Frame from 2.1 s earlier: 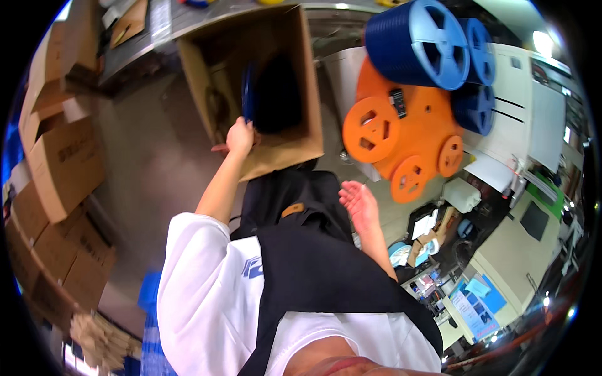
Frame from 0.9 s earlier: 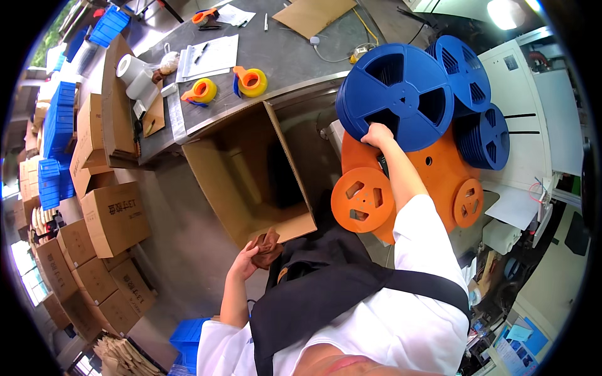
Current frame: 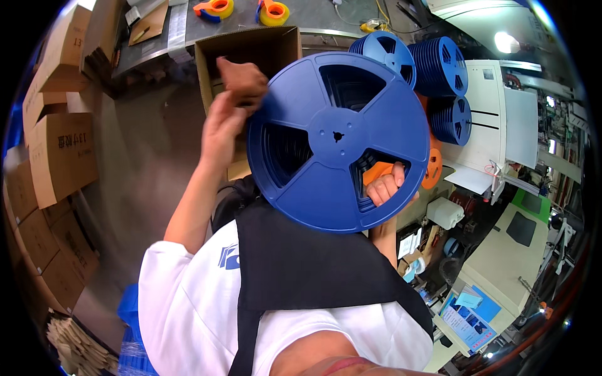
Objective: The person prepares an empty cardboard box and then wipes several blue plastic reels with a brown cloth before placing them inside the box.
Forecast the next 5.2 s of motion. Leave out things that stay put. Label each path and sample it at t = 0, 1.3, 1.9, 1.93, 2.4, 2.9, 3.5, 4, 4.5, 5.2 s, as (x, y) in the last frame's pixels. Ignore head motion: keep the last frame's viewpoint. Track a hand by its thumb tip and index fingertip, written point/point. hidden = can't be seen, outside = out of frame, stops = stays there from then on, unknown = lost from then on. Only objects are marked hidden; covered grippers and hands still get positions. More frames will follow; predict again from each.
brown cloth: (244, 82) (302, 145) (295, 139) (295, 139) (300, 151) (312, 155) (295, 146) (286, 142) (280, 139) (274, 159)
stack of blue plastic reels: (339, 141) (363, 158) (360, 152) (360, 151) (357, 146) (357, 149) (360, 154) (359, 155) (355, 155) (364, 162)
blue plastic reel: (338, 136) (362, 148) (358, 140) (357, 140) (354, 134) (356, 135) (361, 141) (362, 149) (361, 150) (308, 118)
left hand: (244, 110)/(245, 91) (284, 180)/(300, 171) (282, 170)/(296, 160) (282, 170)/(296, 160) (284, 186)/(305, 179) (314, 199)/(320, 170) (279, 182)/(302, 166) (282, 176)/(293, 172) (277, 178)/(291, 176) (246, 158)/(251, 148)
right hand: (420, 191)/(403, 184) (428, 202)/(413, 197) unknown

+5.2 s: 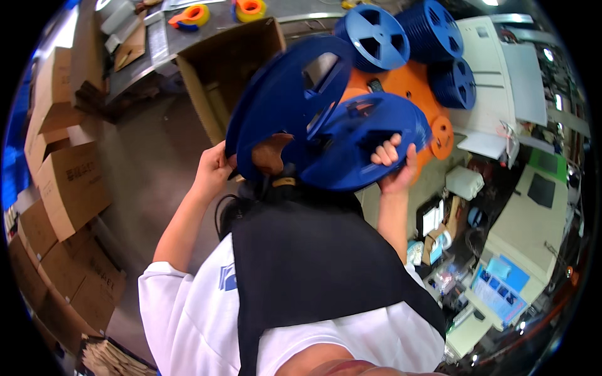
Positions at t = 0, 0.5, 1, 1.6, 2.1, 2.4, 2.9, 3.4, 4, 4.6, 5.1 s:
brown cloth: (270, 153) (230, 162) (222, 155) (241, 119) (310, 113) (319, 121) (294, 132) (279, 147) (248, 146) (207, 153) (248, 125)
blue plastic reel: (290, 105) (265, 112) (249, 107) hidden hidden hidden hidden hidden hidden hidden hidden
blue plastic reel: (359, 134) (354, 137) (352, 140) (366, 139) (355, 138) (355, 139) (362, 132) (345, 121) (297, 102) (234, 118) hidden
blue plastic reel: hidden hidden hidden hidden hidden hidden hidden (368, 145) (359, 142) (355, 142) (359, 132)
left hand: (242, 157)/(244, 146) (211, 162)/(212, 150) (208, 152)/(209, 143) (240, 122)/(242, 121) (345, 166)/(361, 137) (326, 163)/(343, 145) (292, 175)/(310, 166) (278, 158)/(289, 144) (232, 149)/(237, 135) (235, 133)/(232, 125) (230, 116)/(237, 110)
right hand: (416, 148)/(398, 143) (412, 159)/(398, 155) (413, 161)/(399, 157) (435, 185)/(421, 183) (434, 193)/(416, 193) (434, 182)/(415, 183) (441, 181)/(426, 178) (429, 141)/(409, 127) (404, 154)/(392, 144) (402, 161)/(392, 152) (427, 189)/(417, 181)

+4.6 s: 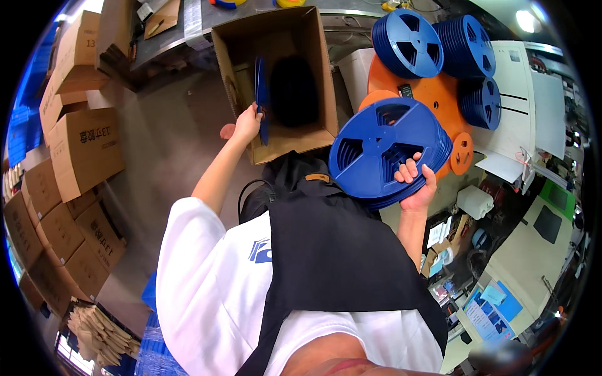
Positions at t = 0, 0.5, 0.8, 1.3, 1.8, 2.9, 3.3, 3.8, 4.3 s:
brown cloth: (229, 132) (275, 109) (302, 105) (347, 138) (360, 108) (287, 130) (298, 130) (249, 140) (254, 141)
stack of blue plastic reels: (388, 150) (389, 136) (383, 138) (386, 144) (393, 151) (399, 163) stops
blue plastic reel: (383, 141) (389, 132) (383, 133) (381, 138) (384, 144) (348, 97) (313, 85) (272, 86) (282, 90)
left hand: (260, 115)/(258, 107) (259, 97)/(266, 92) (300, 138)/(313, 119) (330, 180)/(361, 173) (349, 137)/(372, 119) (270, 125)/(277, 118) (303, 151)/(313, 128) (328, 176)/(330, 145) (329, 185)/(331, 156)
right hand: (426, 168)/(418, 157) (447, 199)/(438, 190) (446, 197)/(433, 189) (443, 200)/(430, 192) (445, 204)/(433, 195) (437, 168)/(426, 155) (433, 166)/(424, 155) (433, 169)/(423, 158) (428, 169)/(418, 159)

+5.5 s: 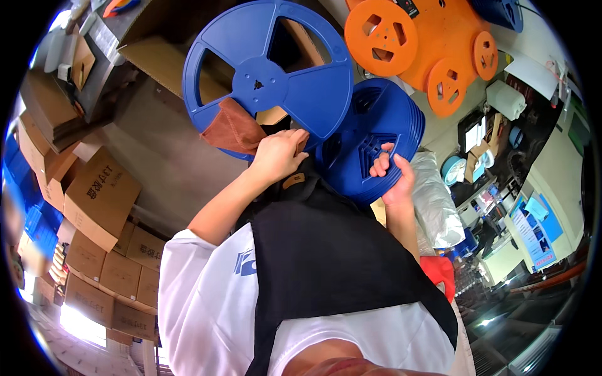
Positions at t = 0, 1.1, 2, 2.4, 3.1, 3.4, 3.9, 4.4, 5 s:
brown cloth: (237, 129) (259, 140) (256, 132) (249, 128) (242, 120) (242, 119) (291, 65) (388, 51) (398, 88)
stack of blue plastic reels: (370, 141) (376, 151) (379, 144) (375, 138) (373, 137) (372, 139) (382, 150) (389, 178) (404, 177)
blue plastic reel: (259, 85) (254, 102) (252, 93) (249, 86) (238, 77) (236, 75) (328, 46) (417, 59) (423, 75)
blue plastic reel: (360, 137) (366, 147) (371, 136) (366, 132) (363, 131) (363, 132) (375, 141) (389, 169) (405, 169)
left hand: (304, 158)/(303, 137) (318, 133)/(307, 117) (318, 126)/(307, 109) (315, 124)/(305, 107) (309, 115)/(300, 98) (309, 113)/(299, 92) (332, 112)/(338, 95) (388, 96)/(396, 92) (392, 85)/(398, 84)
right hand: (398, 157)/(386, 146) (400, 167)/(389, 157) (404, 160)/(394, 150) (402, 154)/(391, 145) (396, 151)/(385, 142) (393, 153)/(384, 144) (392, 171)/(386, 162) (390, 195)/(387, 187) (407, 191)/(405, 185)

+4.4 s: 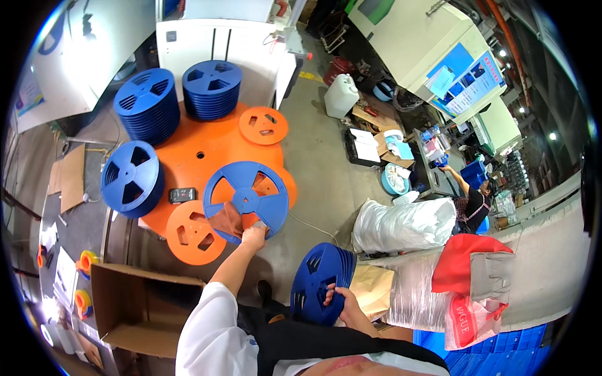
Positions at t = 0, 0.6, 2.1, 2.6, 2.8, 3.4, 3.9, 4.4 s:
brown cloth: (229, 221) (261, 230) (184, 314) (189, 324) (195, 334) (182, 357) (184, 347) (187, 325)
stack of blue plastic reels: (322, 284) (324, 271) (219, 294) (212, 293) (216, 302) (242, 289) (243, 286) (217, 292)
blue plastic reel: (245, 199) (260, 202) hidden hidden hidden hidden hidden hidden
blue plastic reel: (312, 280) (316, 268) (209, 289) (198, 290) (197, 299) (152, 309) (159, 324) hidden
blue plastic reel: hidden hidden hidden hidden hidden (234, 289) (234, 285) (212, 293)
left hand: (264, 242)/(265, 232) (255, 235)/(258, 227) (207, 336)/(202, 314) (211, 341)/(207, 326) (214, 350)/(207, 334) (171, 364)/(173, 355) (179, 350)/(177, 345) (180, 324)/(182, 319)
right hand: (337, 290)/(330, 289) (340, 274)/(334, 272) (290, 286)/(284, 286) (274, 269)/(265, 275) (247, 268)/(228, 271) (262, 262)/(249, 267) (259, 266)/(250, 266) (282, 270)/(261, 286)

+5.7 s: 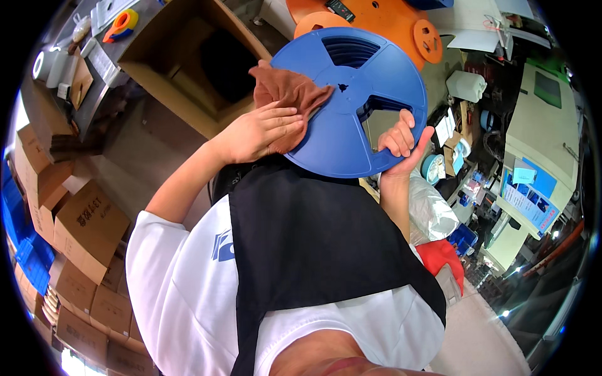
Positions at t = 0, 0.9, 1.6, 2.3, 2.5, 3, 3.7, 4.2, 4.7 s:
brown cloth: (285, 102) (270, 105) (237, 116) (212, 114) (193, 127) (214, 86) (277, 91) (265, 95) (237, 112)
stack of blue plastic reels: (344, 97) (354, 89) (375, 106) (361, 106) (359, 100) (347, 82) (331, 103) (341, 82) (383, 98)
blue plastic reel: (341, 87) (348, 91) (286, 57) (212, 82) (204, 92) hidden hidden hidden hidden
blue plastic reel: hidden hidden (366, 100) (352, 99) (349, 95) (350, 81) (321, 96) (337, 71) (290, 61)
left hand: (279, 147)/(301, 120) (279, 142)/(295, 132) (218, 119)/(223, 105) (206, 115)/(206, 111) (211, 107)/(207, 109) (196, 99)/(205, 90) (292, 124)/(306, 95) (264, 132)/(275, 117) (206, 108)/(217, 100)
right hand: (434, 130)/(415, 129) (446, 150)/(420, 141) (418, 114)/(395, 98) (401, 107)/(389, 106) (406, 108)/(388, 104) (439, 129)/(419, 122) (424, 126)/(397, 121) (442, 110)/(416, 91) (430, 104)/(403, 90)

